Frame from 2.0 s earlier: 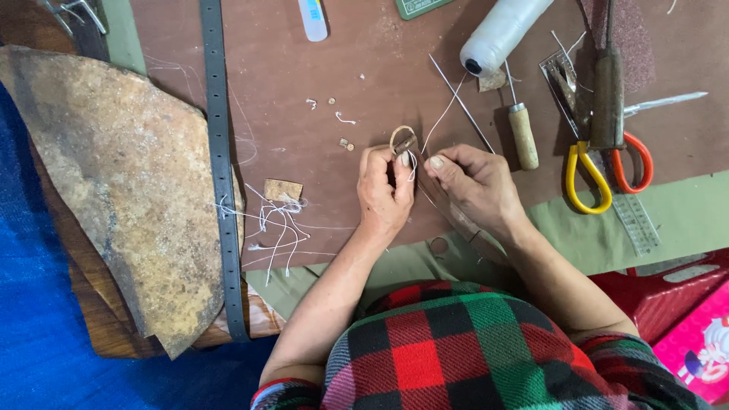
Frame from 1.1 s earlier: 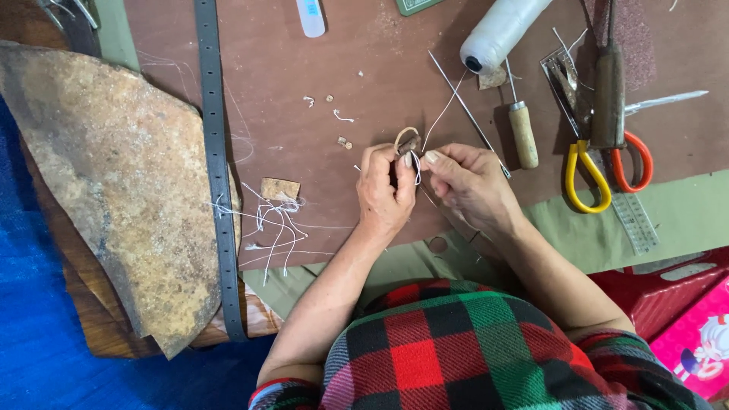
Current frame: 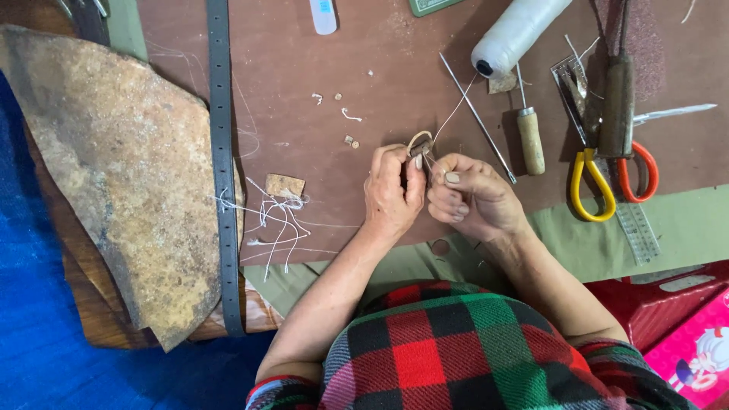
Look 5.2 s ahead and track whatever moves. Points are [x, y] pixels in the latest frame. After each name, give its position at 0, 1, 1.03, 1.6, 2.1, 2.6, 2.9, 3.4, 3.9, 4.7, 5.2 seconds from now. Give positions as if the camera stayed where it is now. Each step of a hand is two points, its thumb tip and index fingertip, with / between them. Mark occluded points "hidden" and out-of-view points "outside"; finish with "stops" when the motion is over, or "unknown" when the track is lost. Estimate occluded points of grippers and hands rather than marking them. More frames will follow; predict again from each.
brown leather strap with ring buckle: [469, 239] [484, 247] [483, 247] [484, 247] [486, 247] [460, 213] [462, 216] [461, 211] [443, 189] [468, 205] [483, 220]
white sewing thread: [436, 171] [438, 180] [438, 182] [446, 172] [451, 180] [460, 191] [461, 217] [378, 218] [384, 187] [394, 165] [405, 174]
left hand: [413, 161]/[408, 159] [416, 160]/[411, 160] [416, 160]/[411, 160] [417, 160]/[412, 157] [415, 158]/[412, 156] [410, 156]/[408, 152] [410, 155]/[407, 153] [411, 155]/[413, 147] [409, 150]/[412, 155] [412, 142]/[405, 123] [413, 132]/[414, 128]
right hand: [446, 176]/[436, 176] [454, 187]/[439, 169] [456, 186]/[441, 170] [469, 187]/[451, 185] [464, 194]/[449, 187] [489, 224]/[463, 211] [488, 270]/[469, 275] [342, 339]/[304, 318] [445, 148]/[442, 130] [432, 146]/[429, 139] [434, 152]/[433, 144]

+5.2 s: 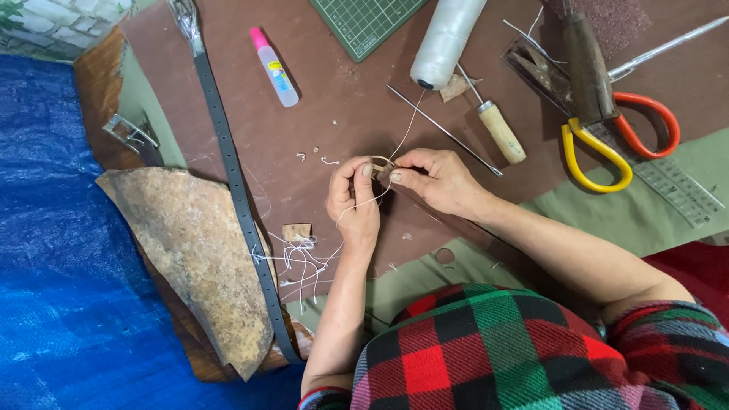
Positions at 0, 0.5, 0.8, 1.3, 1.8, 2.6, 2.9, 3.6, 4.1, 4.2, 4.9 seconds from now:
brown leather strap with ring buckle: [456, 224] [453, 224] [452, 223] [456, 225] [455, 224] [467, 234] [457, 236] stops
white sewing thread: [369, 202] [370, 213] [371, 212] [366, 208] [363, 210] [372, 219] stops
left hand: [365, 165]/[366, 161] [371, 170]/[360, 167] [378, 173]/[371, 165] [375, 166]/[375, 170] [381, 166]/[378, 167] [387, 180]/[386, 177] [388, 182]/[385, 176] [388, 181]/[383, 172] [387, 182]/[382, 178] [386, 182]/[382, 177] [385, 180]/[378, 167]
right hand: [391, 176]/[390, 168] [392, 173]/[390, 166] [393, 174]/[392, 167] [392, 176]/[390, 169] [393, 177]/[389, 170] [391, 156]/[383, 141] [367, 172]/[358, 170] [376, 162]/[372, 158] [373, 165]/[371, 159] [375, 160]/[373, 156] [375, 166]/[369, 167]

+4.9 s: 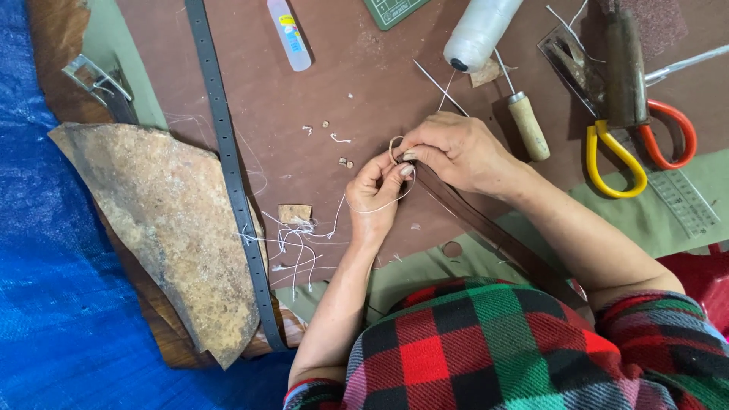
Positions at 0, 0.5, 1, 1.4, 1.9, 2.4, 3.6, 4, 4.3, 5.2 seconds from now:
brown leather strap with ring buckle: [482, 227] [480, 226] [485, 227] [499, 246] [490, 243] [491, 243] [495, 248] [487, 247] stops
white sewing thread: [383, 207] [383, 209] [387, 207] [382, 181] [372, 178] [372, 191] [386, 200] [383, 198] [383, 198] [377, 218]
left hand: [406, 165]/[400, 150] [408, 166]/[398, 146] [412, 167]/[402, 148] [415, 158]/[407, 140] [403, 155]/[389, 136] [407, 159]/[396, 147] [423, 170]/[412, 160] [408, 165]/[404, 158] [410, 166]/[404, 161] [408, 169]/[397, 160]
right hand: [408, 149]/[401, 149] [405, 144]/[403, 137] [405, 149]/[406, 143] [407, 143]/[407, 134] [414, 154]/[408, 142] [409, 159]/[404, 145] [421, 160]/[417, 147] [411, 168]/[410, 152] [412, 168]/[412, 154] [415, 175]/[415, 165]

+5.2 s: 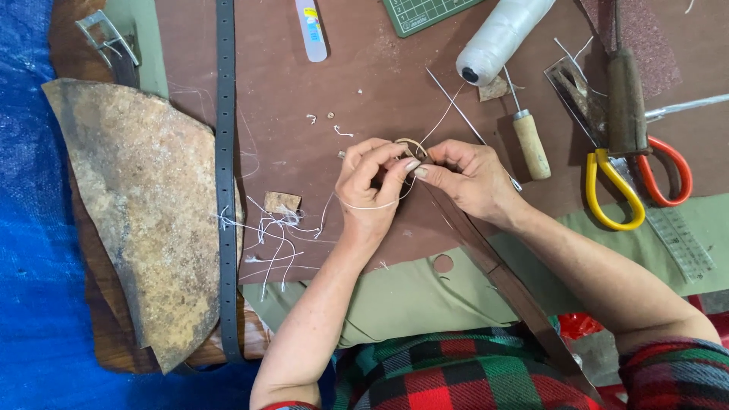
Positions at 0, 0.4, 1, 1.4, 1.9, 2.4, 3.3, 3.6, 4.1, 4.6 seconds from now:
brown leather strap with ring buckle: [484, 256] [483, 256] [482, 255] [482, 253] [480, 250] [482, 249] [488, 247] [480, 245] [480, 247] [479, 241]
white sewing thread: [371, 207] [372, 204] [372, 197] [372, 206] [370, 205] [374, 208] [388, 196] [394, 201] [380, 204] [383, 200]
left hand: [411, 160]/[401, 146] [405, 157]/[400, 157] [404, 148]/[403, 145] [399, 150]/[389, 129] [401, 145]/[397, 135] [406, 149]/[393, 128] [402, 160]/[405, 129] [416, 165]/[425, 131] [428, 172]/[430, 152] [428, 179]/[423, 152]
right hand: [416, 169]/[417, 160] [416, 170]/[416, 161] [415, 168]/[413, 160] [416, 169]/[415, 161] [414, 172]/[413, 163] [416, 167]/[415, 159] [433, 155]/[434, 154] [445, 164]/[434, 160] [461, 162]/[448, 160] [446, 154]/[446, 147]

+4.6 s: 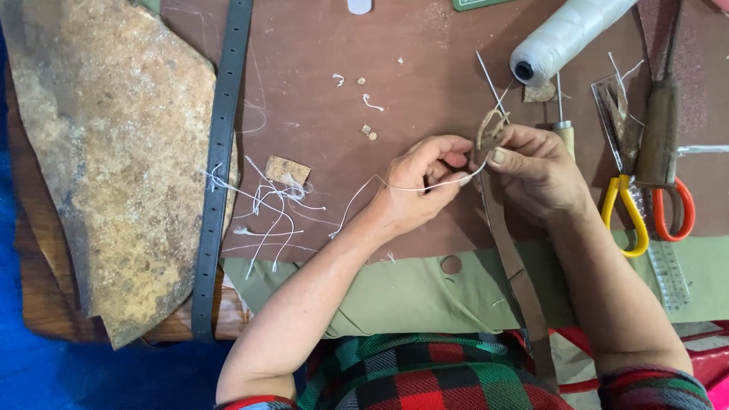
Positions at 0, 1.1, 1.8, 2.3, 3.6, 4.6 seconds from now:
brown leather strap with ring buckle: [507, 251] [516, 256] [516, 257] [517, 256] [529, 265] [531, 255]
white sewing thread: [408, 189] [421, 132] [421, 127] [419, 127] [414, 127] [403, 118]
left hand: [463, 175]/[465, 145] [449, 153]/[454, 153] [455, 149]/[456, 146] [443, 144]/[444, 138] [429, 140]/[430, 137] [463, 177]/[447, 116]
right hand: [490, 151]/[489, 144] [467, 167]/[464, 155] [464, 178]/[462, 169] [464, 175]/[458, 165] [468, 172]/[465, 161] [471, 159]/[470, 153]

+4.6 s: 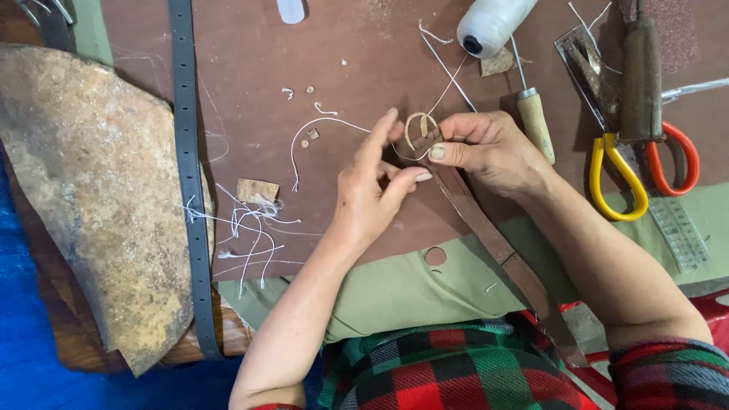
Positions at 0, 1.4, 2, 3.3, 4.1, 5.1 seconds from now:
brown leather strap with ring buckle: [496, 241] [500, 249] [503, 259] [508, 255] [494, 248] [487, 252]
white sewing thread: [347, 123] [336, 129] [382, 104] [413, 109] stops
left hand: [420, 171]/[388, 113] [401, 133]/[401, 127] [397, 102]/[389, 72] [414, 159]/[410, 150] [393, 158]/[397, 156] [393, 169]/[395, 162]
right hand: [420, 152]/[420, 145] [422, 162]/[424, 154] [424, 173]/[422, 161] [420, 165]/[421, 149] [451, 123]/[444, 113] [440, 127]/[430, 98]

